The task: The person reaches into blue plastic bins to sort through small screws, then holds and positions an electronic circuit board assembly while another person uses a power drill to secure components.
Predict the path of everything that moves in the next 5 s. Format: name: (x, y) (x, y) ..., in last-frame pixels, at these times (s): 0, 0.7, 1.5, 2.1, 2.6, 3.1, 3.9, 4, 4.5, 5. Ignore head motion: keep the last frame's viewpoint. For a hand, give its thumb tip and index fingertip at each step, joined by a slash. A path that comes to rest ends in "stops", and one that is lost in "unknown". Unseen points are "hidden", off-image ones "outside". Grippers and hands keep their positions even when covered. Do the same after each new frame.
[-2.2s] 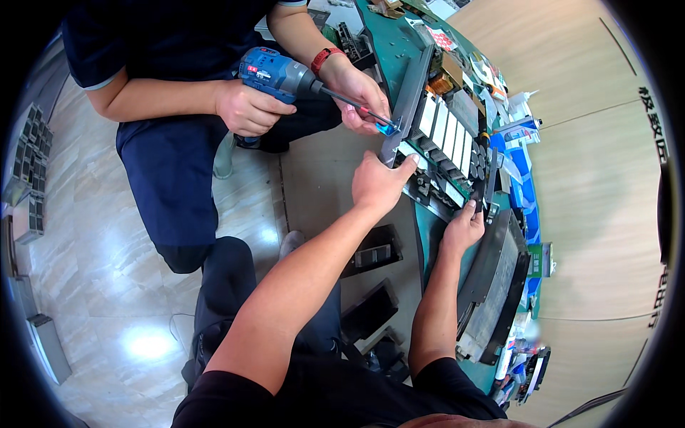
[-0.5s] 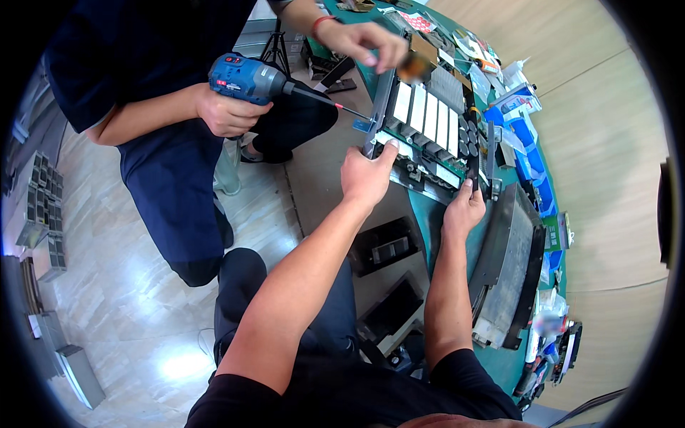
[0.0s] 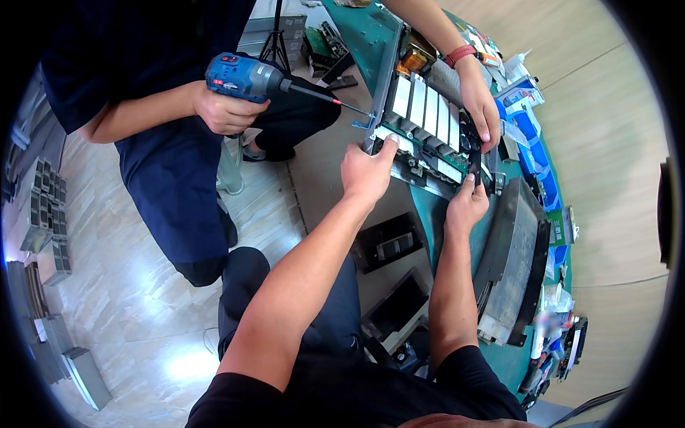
left hand: (393, 138)/(371, 152) (391, 138)/(372, 151) (391, 139)/(371, 150) (388, 145)/(356, 144) (353, 122)/(365, 130) (361, 119)/(371, 128) (361, 116)/(371, 132) (362, 117)/(372, 130) (374, 124)/(377, 140) (373, 125)/(377, 137)
right hand: (471, 175)/(467, 171) (469, 177)/(469, 166) (472, 174)/(468, 167) (469, 176)/(468, 167) (472, 175)/(465, 172) (472, 174)/(466, 171) (472, 175)/(467, 170) (473, 176)/(469, 169) (481, 180)/(474, 182) (483, 181)/(476, 184)

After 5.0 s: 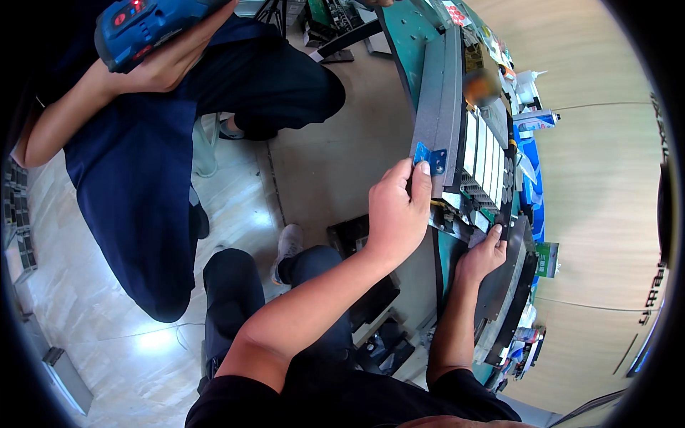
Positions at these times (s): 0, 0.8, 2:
left hand: (425, 166)/(421, 176) (405, 150)/(419, 159) (381, 133)/(390, 133)
right hand: (499, 225)/(492, 225) (492, 217)/(486, 209) (481, 210)/(485, 199)

